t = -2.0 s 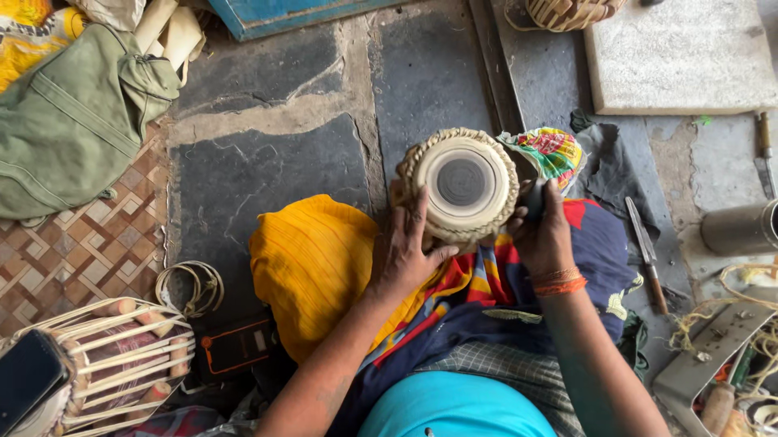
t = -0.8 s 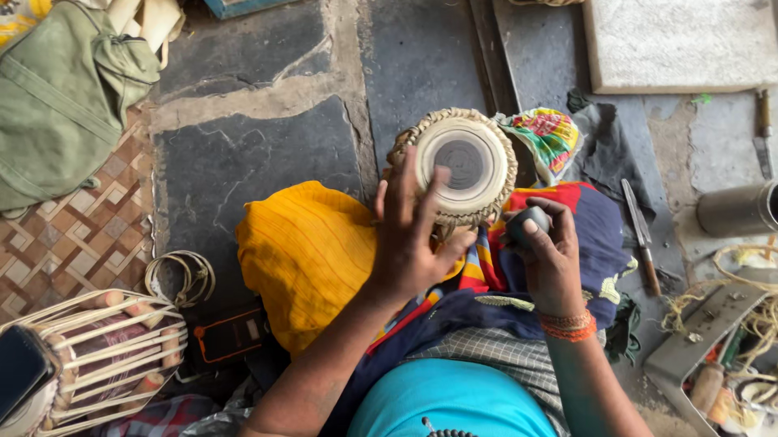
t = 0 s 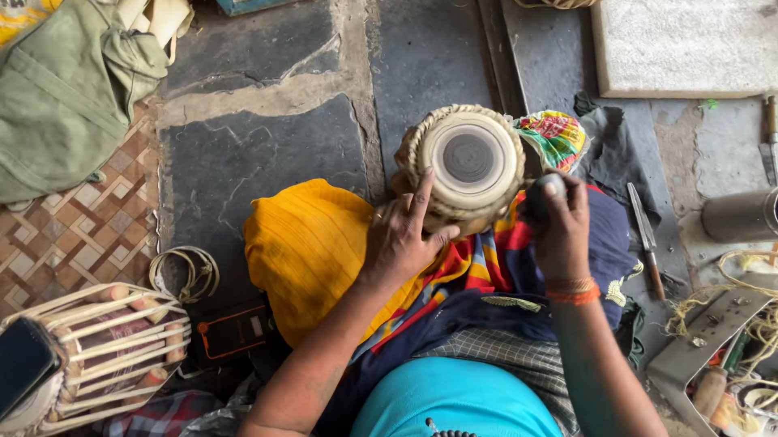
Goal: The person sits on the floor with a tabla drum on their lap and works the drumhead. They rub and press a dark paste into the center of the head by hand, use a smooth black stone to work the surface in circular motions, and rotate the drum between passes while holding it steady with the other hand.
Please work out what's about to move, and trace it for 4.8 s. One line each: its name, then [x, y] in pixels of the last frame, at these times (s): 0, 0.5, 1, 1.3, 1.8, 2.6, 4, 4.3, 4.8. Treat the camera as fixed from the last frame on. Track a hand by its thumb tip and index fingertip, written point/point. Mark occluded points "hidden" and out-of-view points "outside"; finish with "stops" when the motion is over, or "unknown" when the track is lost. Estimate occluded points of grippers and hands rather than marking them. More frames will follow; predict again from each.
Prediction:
smooth black polishing stone: [543, 198] [545, 193] [535, 214] [478, 229] [474, 236] [537, 236] [509, 229] [516, 232] [549, 233]
left hand: [458, 232]/[430, 169] [492, 242]/[497, 178] [459, 236]/[456, 170] [453, 235]/[445, 163] [449, 218]/[427, 150] [461, 229]/[447, 160] [471, 234]/[489, 186] [475, 235]/[478, 177] [459, 238]/[448, 169]
right hand: [550, 191]/[550, 176] [561, 184]/[558, 173] [531, 219]/[539, 191] [464, 243]/[480, 203] [456, 247]/[464, 213] [522, 241]/[538, 208] [496, 238]/[519, 210] [503, 233]/[521, 203] [541, 233]/[555, 206]

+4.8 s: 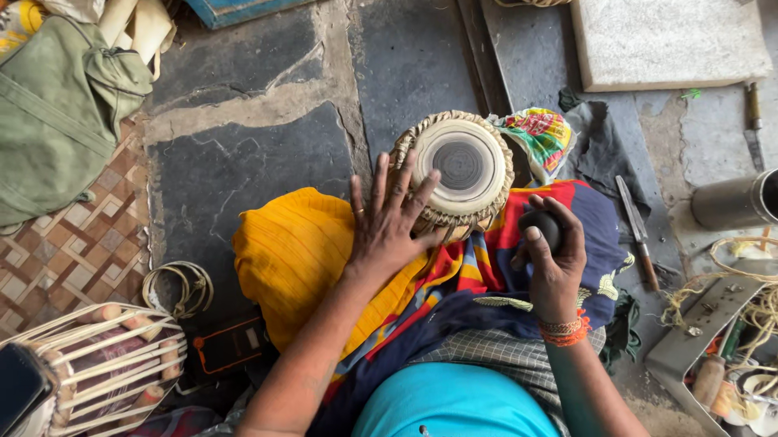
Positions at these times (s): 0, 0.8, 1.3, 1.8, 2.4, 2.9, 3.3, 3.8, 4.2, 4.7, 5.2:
smooth black polishing stone: [540, 231] [536, 227] [511, 219] [522, 213] [534, 210] [567, 187] [531, 197] [388, 232] [398, 233] [403, 240] [427, 243]
left hand: [451, 240]/[435, 172] [463, 246]/[456, 184] [478, 232]/[489, 179] [477, 230]/[465, 180] [484, 236]/[462, 169] [485, 233]/[489, 171] [494, 245]/[475, 188] [411, 226]/[394, 201] [427, 231]/[410, 207] [434, 234]/[413, 221] [455, 241]/[441, 234]
right hand: [532, 231]/[545, 204] [528, 228]/[541, 198] [507, 220]/[520, 190] [512, 212]/[526, 185] [526, 210]/[538, 183] [563, 190]/[577, 160] [516, 196]/[522, 168] [453, 215]/[465, 163] [466, 193]/[472, 149] [471, 218]/[477, 183] [458, 215]/[476, 161]

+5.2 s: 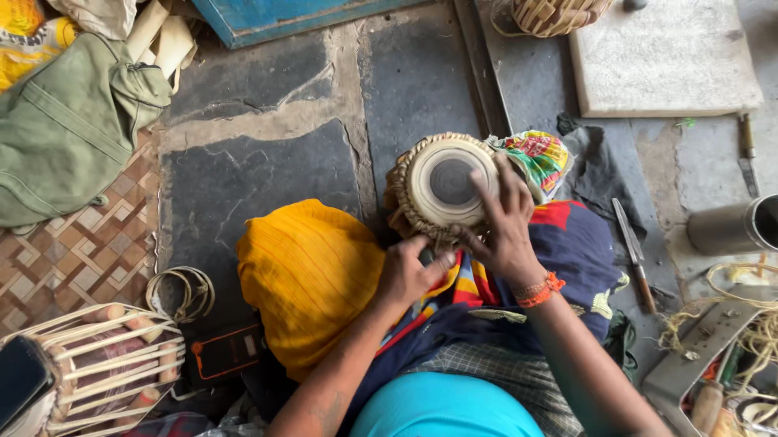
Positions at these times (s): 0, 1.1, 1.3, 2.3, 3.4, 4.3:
smooth black polishing stone: [425, 256] [356, 173] [353, 149] [356, 161] [363, 212] [344, 176]
left hand: [453, 256]/[439, 248] [384, 166]/[377, 173] [377, 135]/[370, 153] [356, 135]/[352, 143] [394, 193]/[394, 188] [342, 140]/[354, 150]
right hand: [456, 230]/[474, 178] [469, 254]/[473, 202] [451, 266]/[442, 223] [464, 224]/[463, 177] [455, 239]/[476, 185] [481, 230]/[497, 170]

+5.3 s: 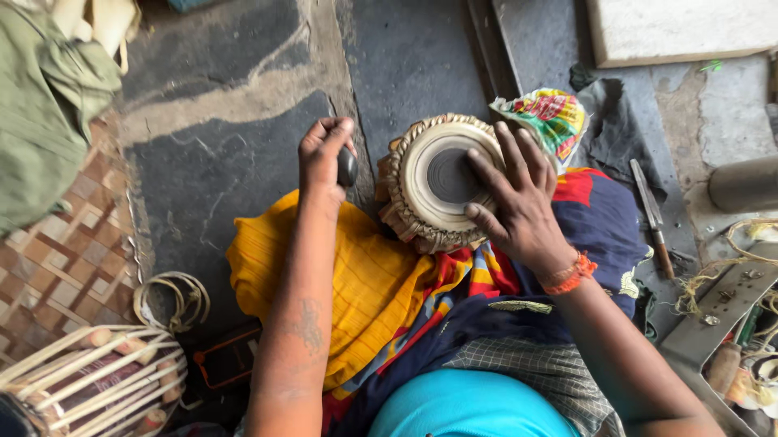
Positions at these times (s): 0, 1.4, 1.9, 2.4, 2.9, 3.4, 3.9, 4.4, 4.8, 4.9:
small tabla drum with braided rim: [451, 177] [441, 182] [412, 160] [402, 158] [402, 157] [408, 155] [422, 156] [444, 179] stops
left hand: [347, 122]/[346, 125] [479, 142]/[471, 130] [437, 86]/[442, 86] [433, 65]/[428, 64] [439, 74]/[435, 75] [459, 122]/[455, 116] [449, 119]/[445, 115] [505, 109]/[504, 93] [520, 134]/[523, 108] [515, 127]/[516, 98]
right hand: [475, 210]/[486, 150] [454, 246]/[493, 150] [420, 223]/[467, 129] [408, 213]/[457, 110] [408, 215]/[452, 112] [421, 216]/[467, 117] [436, 222]/[477, 133] [459, 235]/[504, 145] [462, 238]/[504, 155] [462, 238]/[503, 155]

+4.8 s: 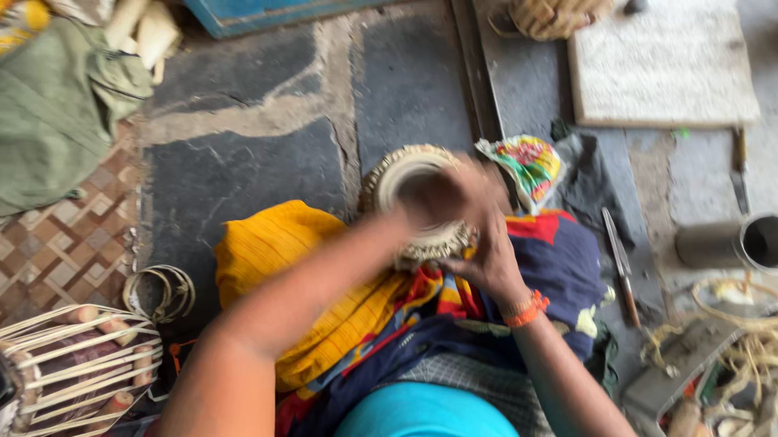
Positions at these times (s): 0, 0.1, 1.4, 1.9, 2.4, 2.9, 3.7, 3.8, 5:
small tabla drum with braided rim: [422, 202] [425, 202] [472, 201] [470, 202] [469, 200] [436, 207] [428, 217] [430, 216] [435, 200]
smooth black polishing stone: hidden hidden hidden [462, 200] [490, 212] [517, 223] [499, 246] [499, 246] [503, 174]
left hand: [493, 170]/[496, 148] [489, 164]/[491, 138] [456, 256]/[444, 154] [453, 243]/[443, 149] [449, 247]/[439, 152] [411, 273]/[393, 189] [457, 303]/[439, 225] [464, 293]/[449, 216] [436, 269]/[411, 200]
right hand: [438, 262]/[481, 188] [437, 262]/[480, 189] [482, 155]/[498, 163] [461, 180]/[478, 173] [475, 170]/[482, 156] [500, 217]/[506, 193] [472, 250]/[491, 209] [474, 250]/[493, 209] [483, 161]/[483, 140]

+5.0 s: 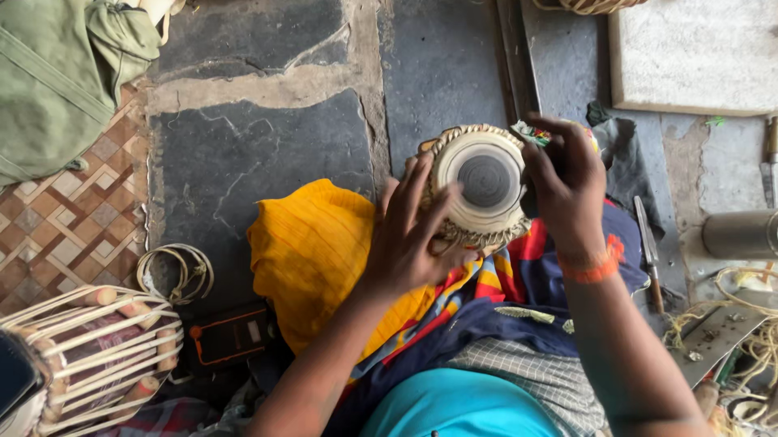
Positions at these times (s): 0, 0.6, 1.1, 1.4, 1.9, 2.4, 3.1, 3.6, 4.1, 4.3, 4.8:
small tabla drum with braided rim: [479, 183] [500, 167] [487, 179] [493, 175] [498, 179] [510, 176] [498, 176] [491, 184] [485, 176] [493, 171] [486, 172]
smooth black polishing stone: [553, 158] [452, 191] hidden hidden hidden hidden hidden hidden hidden [460, 195] hidden
left hand: [475, 255]/[456, 182] [495, 233]/[451, 139] [481, 231]/[453, 140] [486, 231]/[453, 138] [505, 231]/[469, 146] [509, 231]/[474, 146] [492, 235]/[457, 152] [490, 232]/[465, 149] [482, 234]/[454, 152] [484, 231]/[448, 148] [481, 227]/[446, 146]
right hand: [532, 143]/[533, 120] [457, 151]/[463, 128] [461, 132]/[469, 107] [487, 146]/[502, 134] [482, 131]/[497, 119] [476, 146]/[486, 126] [475, 159]/[488, 139] [463, 144]/[470, 118] [471, 147]/[483, 134] [466, 168]/[482, 158] [467, 158]/[482, 140]

